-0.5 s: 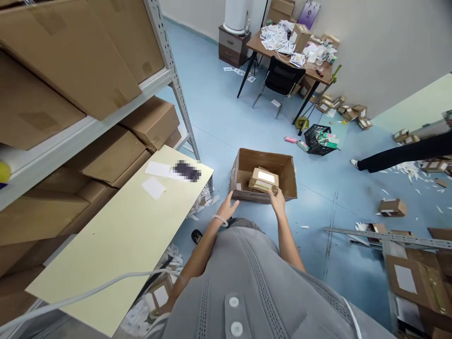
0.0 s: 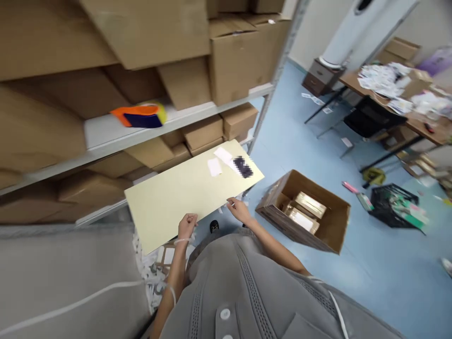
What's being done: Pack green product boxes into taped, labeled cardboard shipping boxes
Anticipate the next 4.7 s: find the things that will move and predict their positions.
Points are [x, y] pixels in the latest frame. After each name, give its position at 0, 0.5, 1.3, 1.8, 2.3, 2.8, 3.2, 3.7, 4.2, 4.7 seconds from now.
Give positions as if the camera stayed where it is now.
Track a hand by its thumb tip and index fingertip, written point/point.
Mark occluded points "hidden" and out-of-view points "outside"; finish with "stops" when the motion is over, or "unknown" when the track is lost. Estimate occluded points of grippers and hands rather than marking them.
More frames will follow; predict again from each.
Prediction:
green product box: hidden outside outside outside outside outside [132, 297] [184, 205] [187, 195] [191, 191]
left hand: [198, 213]/[195, 216] [174, 269]/[183, 271] outside outside outside outside [137, 293]/[129, 293] [197, 214]/[180, 209] unknown
right hand: [228, 205]/[225, 201] [192, 249]/[191, 250] outside/[158, 331] outside outside outside [146, 303]/[154, 297] [191, 214]/[194, 205] [188, 202]/[192, 188] [194, 197]/[195, 187]

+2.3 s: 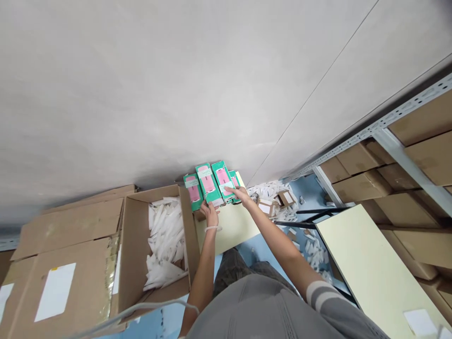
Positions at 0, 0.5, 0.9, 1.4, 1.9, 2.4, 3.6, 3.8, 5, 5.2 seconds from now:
green product box: [222, 179] [273, 208] [354, 258] [417, 304] [409, 296] [416, 303] [419, 301] [419, 302] [416, 294] [418, 297]
left hand: [210, 201]/[207, 199] [261, 206]/[255, 197] [357, 262]/[334, 241] [402, 316]/[395, 286] unknown
right hand: [226, 188]/[230, 189] [280, 224]/[272, 221] [361, 277]/[346, 271] [422, 322]/[411, 313] [395, 292]/[414, 301] [400, 300]/[408, 300] [395, 293]/[409, 299] [403, 299]/[411, 297] [427, 306]/[418, 298] [438, 308]/[421, 308]

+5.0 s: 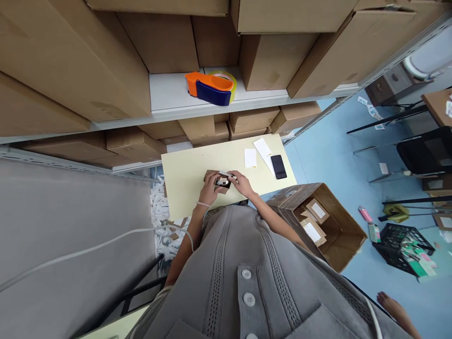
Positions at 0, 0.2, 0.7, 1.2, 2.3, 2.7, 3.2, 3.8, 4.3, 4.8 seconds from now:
green product box: [222, 182] [224, 182] [225, 181] [225, 184] [228, 177] [230, 164] [235, 169] [228, 165] [220, 160] [221, 166]
pale blue bottle: [222, 182] [222, 182] [222, 182] hidden [239, 175] [241, 174] [253, 180] [259, 175] [272, 160] [262, 168]
left hand: [221, 187]/[221, 176] [223, 189]/[222, 172] [227, 189]/[227, 171] [227, 189]/[226, 175] [234, 182]/[230, 166] [233, 182]/[235, 174] [239, 182]/[246, 172] [230, 173]/[238, 162] [226, 163]/[214, 157] [210, 176]/[191, 165]
right hand: [230, 177]/[228, 176] [232, 170]/[233, 178] [229, 178]/[230, 175] [227, 188]/[227, 176] [241, 182]/[247, 163] [236, 177]/[240, 165] [256, 189]/[258, 172] [264, 184]/[268, 176] [276, 170]/[286, 164] [274, 166]/[280, 158]

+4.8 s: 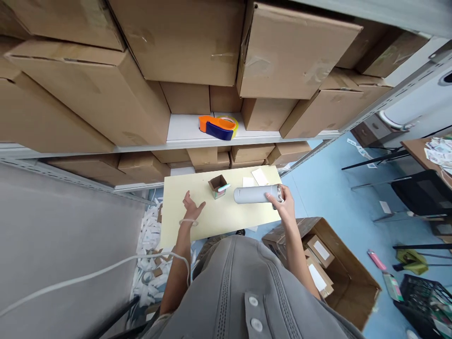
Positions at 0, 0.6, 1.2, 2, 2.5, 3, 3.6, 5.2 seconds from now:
pale blue bottle: [257, 195] [227, 170] [222, 181] [222, 184] [225, 184] [228, 180] [230, 181] [234, 178]
left hand: [208, 200]/[192, 189] [209, 187]/[200, 172] [212, 197]/[194, 174] [200, 194]/[192, 178] [185, 201]/[189, 170] unknown
right hand: [268, 194]/[274, 187] [253, 160]/[245, 149] [249, 158]/[238, 161] [253, 164]/[246, 166] [259, 166]/[251, 166] [261, 169]/[256, 169] [255, 173]/[254, 165] [267, 174]/[257, 161]

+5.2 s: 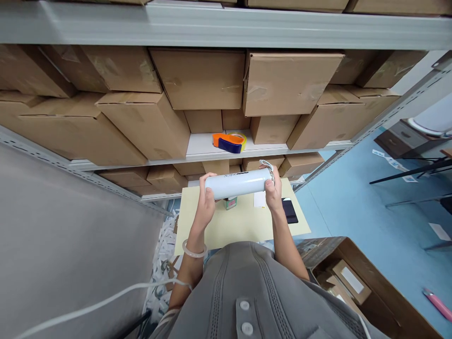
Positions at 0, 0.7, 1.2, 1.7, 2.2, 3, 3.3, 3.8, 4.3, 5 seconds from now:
pale blue bottle: [239, 184] [240, 189] [242, 195] [235, 191] [238, 191] [237, 192] [256, 198] [270, 199] [240, 194] [229, 192]
left hand: [208, 186]/[216, 177] [224, 203]/[219, 178] [208, 189]/[221, 181] [216, 199]/[213, 184] [208, 192]/[217, 182] [220, 192]/[219, 187] [223, 194]/[223, 188] [231, 200]/[227, 193] stops
right hand: [267, 179]/[260, 169] [266, 169]/[252, 180] [280, 192]/[261, 187] [261, 176]/[250, 182] [264, 188]/[259, 181] [258, 182]/[256, 190] [275, 194]/[272, 199] [291, 200]/[286, 204] [250, 188]/[254, 187] [224, 192]/[227, 186]

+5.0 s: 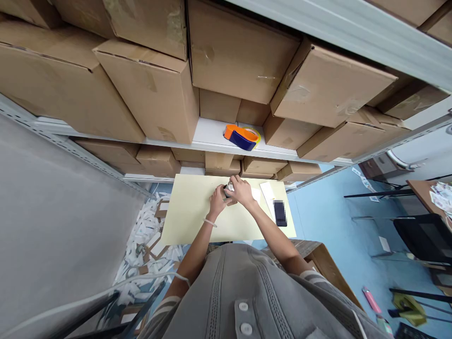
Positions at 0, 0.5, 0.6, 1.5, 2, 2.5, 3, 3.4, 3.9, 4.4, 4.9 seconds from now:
green product box: [227, 195] [228, 191] [229, 190] [232, 191] [233, 192] [237, 196] [246, 206] [248, 205] [249, 205] [242, 204] [247, 206]
left hand: [230, 200]/[224, 187] [230, 199]/[223, 186] [230, 199]/[223, 186] [232, 200]/[226, 187] [230, 200]/[224, 188] [230, 202]/[223, 190] [233, 210]/[229, 202] [234, 204]/[234, 197] [237, 207]/[236, 199] [238, 213]/[236, 197] [242, 217]/[239, 197]
right hand: [227, 188]/[230, 183] [232, 197]/[230, 185] [235, 195]/[231, 186] [237, 193]/[233, 190] [234, 200]/[234, 191] [236, 196]/[232, 187] [239, 200]/[236, 200] [259, 199]/[256, 196] [251, 195]/[243, 192] [235, 202]/[236, 196] [237, 203]/[238, 199]

